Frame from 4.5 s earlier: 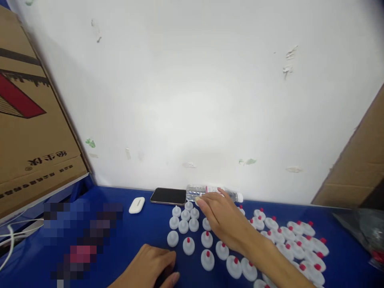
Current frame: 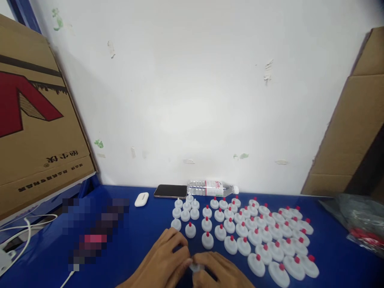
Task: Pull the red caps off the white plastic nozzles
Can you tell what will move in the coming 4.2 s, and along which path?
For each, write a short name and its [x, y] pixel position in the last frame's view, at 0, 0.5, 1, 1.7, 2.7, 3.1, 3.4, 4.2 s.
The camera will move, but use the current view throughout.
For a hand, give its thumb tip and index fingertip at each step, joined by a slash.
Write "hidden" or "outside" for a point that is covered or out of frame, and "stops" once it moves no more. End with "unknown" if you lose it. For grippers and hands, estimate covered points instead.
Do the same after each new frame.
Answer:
white plastic nozzle: hidden [193, 254] [195, 257] [195, 257] [196, 256] [198, 255] [201, 248] [202, 247]
white plastic nozzle: [176, 225] [176, 225] [176, 225] [176, 225] [176, 225] [177, 227] [181, 230] [199, 264]
small red cap: [189, 255] [189, 252] [196, 252] [197, 252] [197, 251] [199, 248] [202, 243] [202, 243]
left hand: [189, 260]/[189, 271] [170, 221]/[172, 227] [170, 223]/[174, 220] [172, 225]/[176, 217] [171, 227]/[179, 216] [175, 226]/[176, 228] [177, 228]/[178, 234] [177, 251]/[182, 257]

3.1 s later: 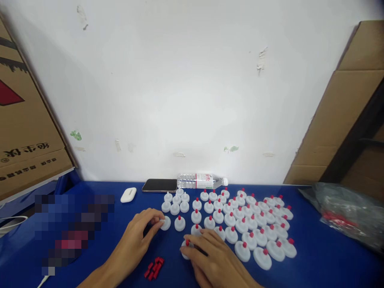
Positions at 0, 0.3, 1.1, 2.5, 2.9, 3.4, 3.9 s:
white plastic nozzle: [186, 249] [190, 242] stops
white plastic nozzle: [165, 222] [169, 225] [186, 258] [187, 259] [184, 264] [179, 263] [174, 262]
small red cap: hidden hidden hidden hidden [173, 261] [172, 270] [168, 256]
left hand: [163, 221]/[164, 223] [165, 224]/[166, 229] [164, 247]/[170, 252] [175, 264]/[182, 263] [176, 266]/[177, 265] [178, 276]/outside [173, 255]/[175, 259]
right hand: [195, 254]/[182, 250] [197, 250]/[184, 242] [190, 260]/[186, 268] [187, 265]/[182, 270] [196, 266]/[192, 280] unknown

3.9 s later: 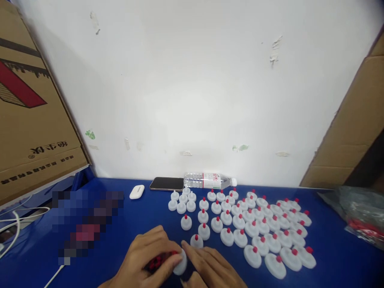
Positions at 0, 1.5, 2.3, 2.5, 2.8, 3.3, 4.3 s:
white plastic nozzle: [179, 262] [190, 233] stops
white plastic nozzle: [173, 205] [173, 205] [173, 205] [173, 205] [171, 212] [171, 226] [178, 240]
small red cap: [174, 254] [189, 227] stops
left hand: [179, 254]/[181, 258] [165, 227]/[169, 233] [159, 209]/[170, 193] [159, 212]/[172, 198] [152, 216]/[174, 204] [157, 210]/[174, 208] [175, 234]/[179, 231]

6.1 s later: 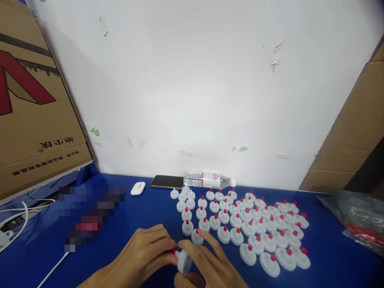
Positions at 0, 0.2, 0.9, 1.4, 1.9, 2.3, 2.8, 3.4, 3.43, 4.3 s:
white plastic nozzle: [183, 261] [185, 263] [186, 269] [183, 251] [176, 221] [181, 227] [190, 213] [190, 213] [190, 213] hidden
small red cap: [174, 251] [174, 253] [175, 261] [175, 233] [175, 215] [180, 220] [191, 208] [191, 208] [191, 208] hidden
left hand: [178, 260]/[177, 256] [178, 258]/[180, 259] [178, 266]/[176, 278] [174, 248]/[182, 245] [171, 220]/[177, 212] [169, 231]/[178, 212] [166, 202]/[172, 202] [181, 196]/[171, 203] [180, 196]/[171, 204] [181, 201]/[179, 207]
right hand: [187, 264]/[177, 256] [186, 265]/[181, 248] [191, 266]/[174, 259] [189, 257]/[175, 260] [182, 261]/[179, 263] [182, 263]/[182, 270] [167, 278]/[172, 262] [167, 243]/[172, 230] [168, 242]/[173, 228] [182, 233]/[182, 225]

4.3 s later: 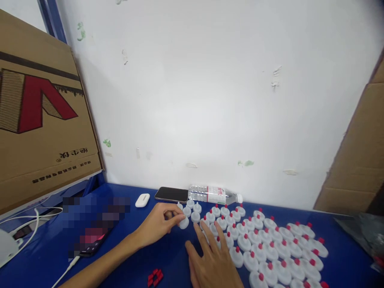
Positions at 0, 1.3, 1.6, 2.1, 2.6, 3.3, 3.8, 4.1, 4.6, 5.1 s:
white plastic nozzle: [183, 222] [187, 249] [187, 249] [187, 249] [186, 250] [188, 252] [183, 263] [184, 263] [181, 273] [182, 272]
small red cap: hidden hidden hidden hidden [173, 234] [178, 248] [171, 264] [172, 264] [169, 276] [170, 275]
left hand: [186, 216]/[184, 223] [160, 279]/[164, 268] [161, 279]/[165, 268] [162, 278]/[164, 267] [177, 231]/[173, 233] [181, 251]/[179, 248] [172, 274]/[176, 258] [174, 270]/[172, 264] [172, 282]/[169, 275] [171, 281]/[169, 275]
right hand: [187, 252]/[187, 243] [191, 263]/[178, 259] [193, 263]/[178, 259] [192, 265]/[178, 260] [188, 267]/[179, 263] [198, 274]/[180, 261] [191, 268]/[180, 275] [187, 270]/[179, 275] [185, 276]/outside [186, 272]/outside

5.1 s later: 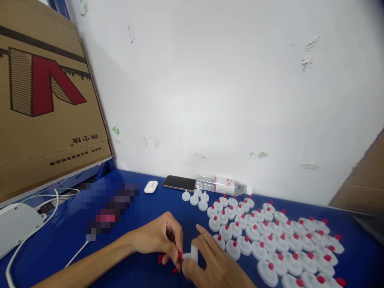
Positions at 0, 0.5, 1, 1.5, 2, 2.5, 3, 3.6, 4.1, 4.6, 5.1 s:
white plastic nozzle: [192, 255] [191, 251] [197, 248] [202, 245] [201, 230] stops
white plastic nozzle: [186, 195] [186, 195] [186, 195] [183, 206] [189, 225] [198, 243] [197, 243] [196, 243] [194, 246] [192, 251] [195, 279]
small red cap: [180, 256] [190, 242] [201, 235] [201, 231] [201, 228] [201, 225] stops
small red cap: [175, 270] [175, 270] [175, 270] [175, 270] [175, 270] [175, 270] [182, 254] [189, 238] [189, 242] [189, 248] [185, 278]
left hand: [182, 262]/[178, 256] [190, 228]/[182, 232] [184, 205]/[189, 187] [184, 206]/[190, 196] [189, 218]/[187, 208] [188, 237]/[180, 236] [187, 280]/[182, 270] [193, 239]/[190, 239] [196, 246]/[190, 247] [191, 248]/[191, 247] outside/[206, 244]
right hand: [196, 255]/[190, 270] [187, 253]/[180, 252] [194, 247]/[189, 234] [202, 248]/[188, 246] [196, 249]/[184, 236] [191, 250]/[191, 250] [194, 254]/[194, 260] [198, 250]/[197, 253] [194, 259]/[192, 250] [191, 266]/[192, 257] [190, 277]/[183, 271]

